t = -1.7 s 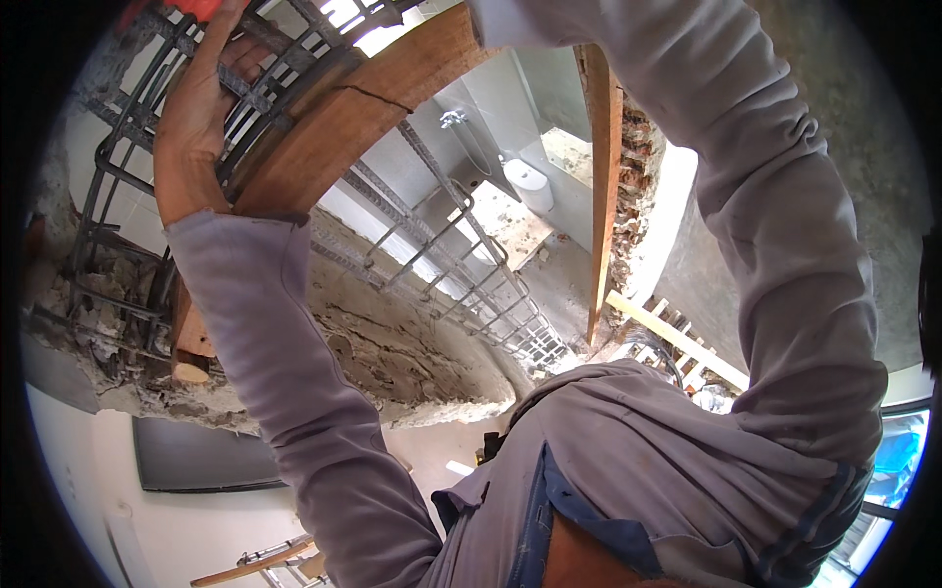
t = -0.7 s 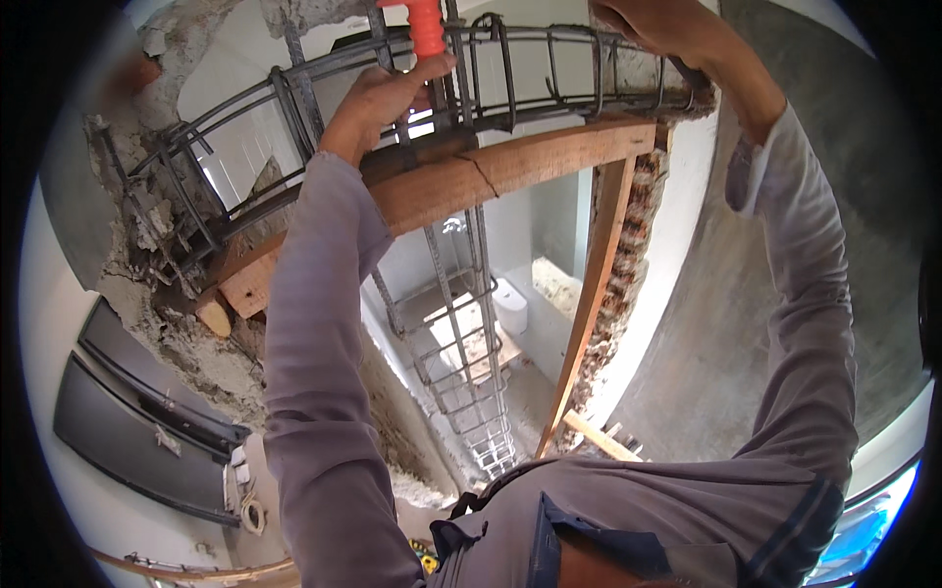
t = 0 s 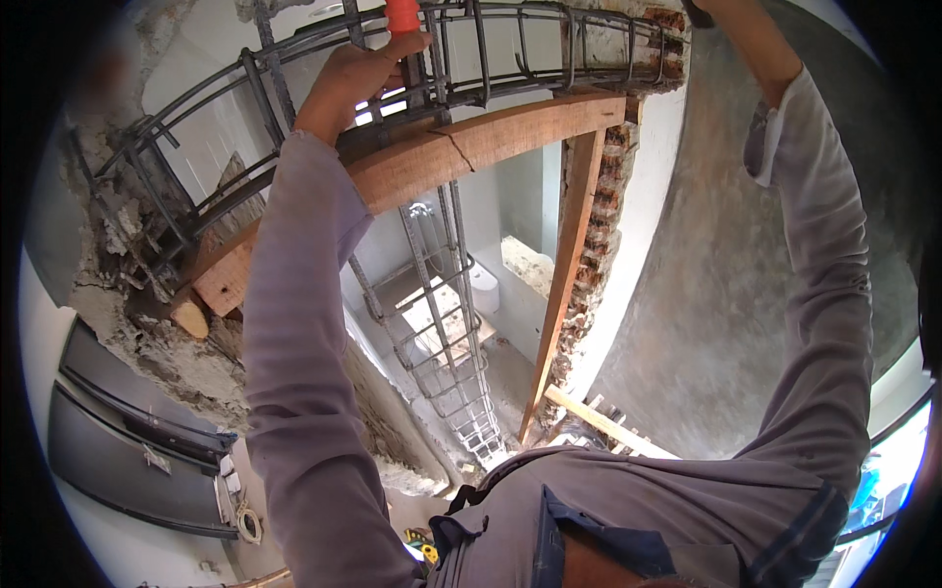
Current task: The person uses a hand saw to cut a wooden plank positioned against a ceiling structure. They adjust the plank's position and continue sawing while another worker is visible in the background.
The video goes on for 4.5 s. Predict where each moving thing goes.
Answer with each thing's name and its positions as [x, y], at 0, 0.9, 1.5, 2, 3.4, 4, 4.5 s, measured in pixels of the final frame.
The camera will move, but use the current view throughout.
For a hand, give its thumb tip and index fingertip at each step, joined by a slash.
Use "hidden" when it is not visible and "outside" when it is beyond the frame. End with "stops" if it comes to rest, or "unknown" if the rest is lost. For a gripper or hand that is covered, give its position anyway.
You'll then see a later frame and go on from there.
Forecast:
hammer with black handle: [698, 15] [656, 47] [668, 52] [677, 57] hidden hidden hidden
left hand: [423, 44]/[400, 71] [397, 40]/[374, 59] [413, 49]/[390, 67] [410, 46]/[385, 67] [398, 62]/[376, 83] [423, 51]/[404, 72] [393, 56]/[383, 74]

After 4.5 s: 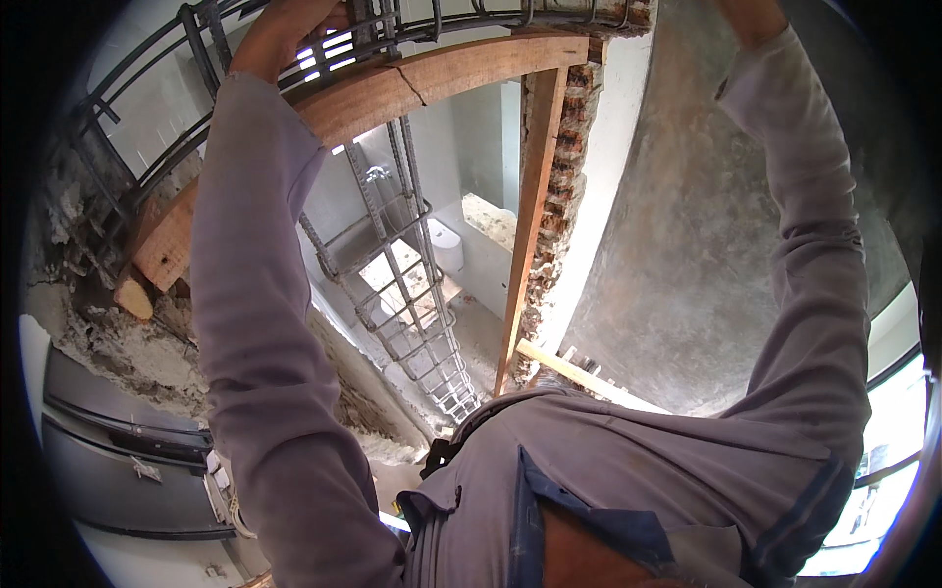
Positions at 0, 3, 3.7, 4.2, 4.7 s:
left hand: outside outside/[337, 14] outside/[338, 11] outside outside

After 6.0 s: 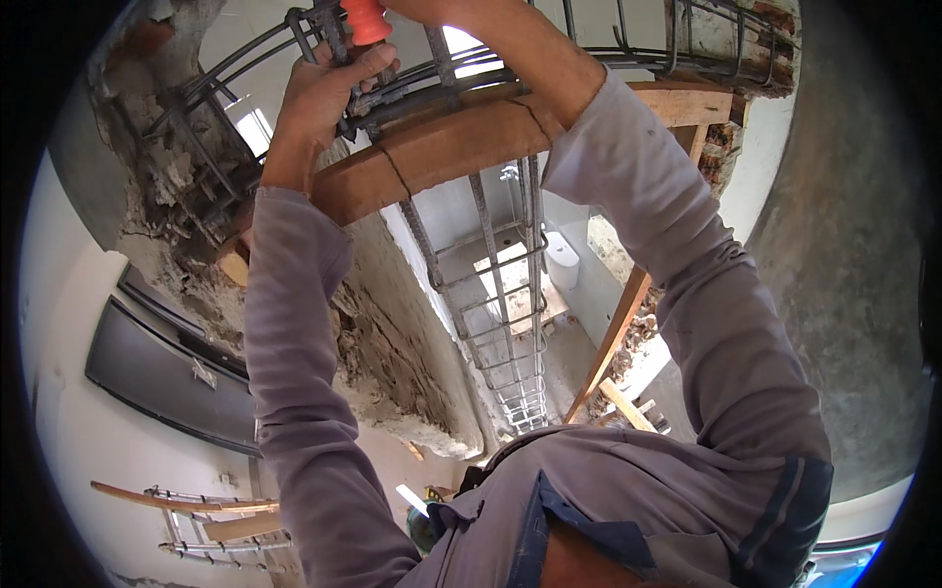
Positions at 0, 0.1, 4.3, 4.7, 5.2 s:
chisel with orange hand guard: [364, 21] [367, 19] [353, 12] stops
left hand: [394, 49]/[384, 45] [395, 55]/[384, 50] [383, 54]/[368, 46] stops

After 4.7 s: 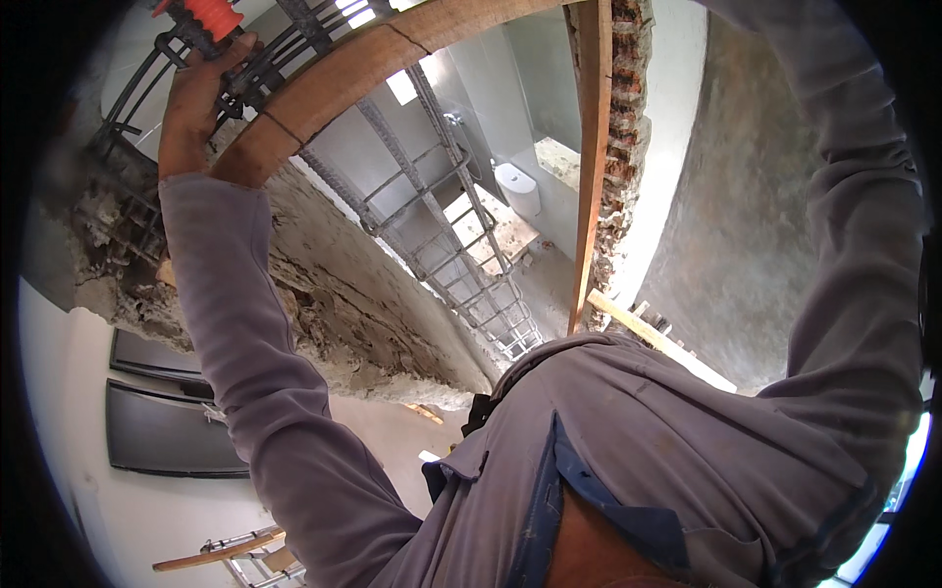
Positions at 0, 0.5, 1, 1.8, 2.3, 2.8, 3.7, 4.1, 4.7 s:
chisel with orange hand guard: [213, 15] [213, 19] [219, 2] [211, 25] outside outside outside outside outside
left hand: [248, 41]/[240, 39] [247, 37]/[237, 35] [233, 72]/[227, 70] [242, 43]/[199, 40] outside/[173, 14] unknown

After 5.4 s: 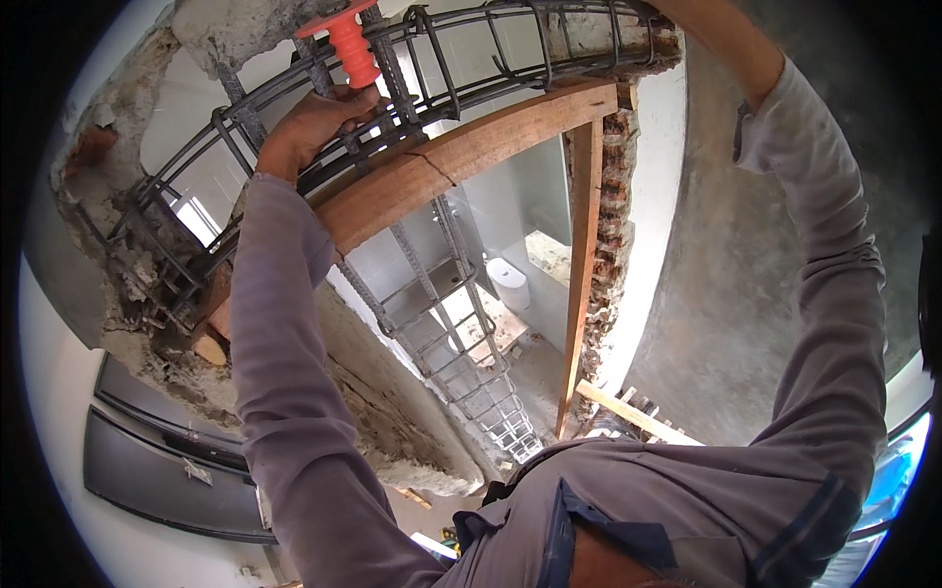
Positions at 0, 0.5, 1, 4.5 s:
chisel with orange hand guard: [353, 51] [379, 60] [377, 59] [329, 55]

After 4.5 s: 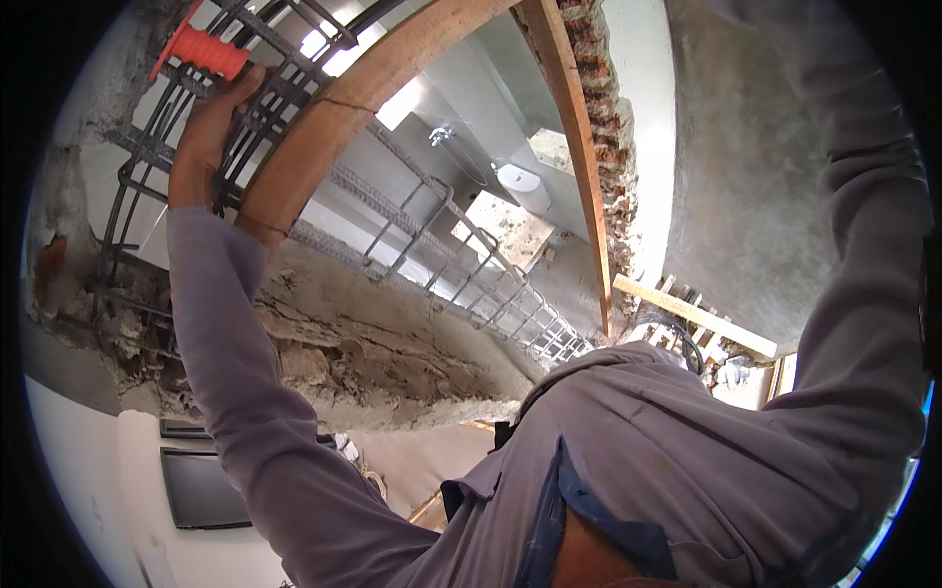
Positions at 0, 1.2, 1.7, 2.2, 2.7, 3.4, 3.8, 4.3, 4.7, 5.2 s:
chisel with orange hand guard: [209, 54] hidden [329, 348] [312, 304] [313, 316] [321, 294] [317, 299] [316, 305] [314, 300] [319, 288]
hammer with black handle: hidden [538, 235] [427, 164] [437, 138] [424, 148] [455, 120] [456, 111] [428, 146] [443, 121] [421, 141]
right hand: outside [584, 253]/[573, 242] [441, 169]/[438, 192] [439, 144]/[439, 165] [434, 157]/[442, 173] [457, 130]/[454, 153] [444, 141]/[443, 161] [436, 148]/[439, 168] [450, 130]/[454, 157] [431, 171]/[438, 168]

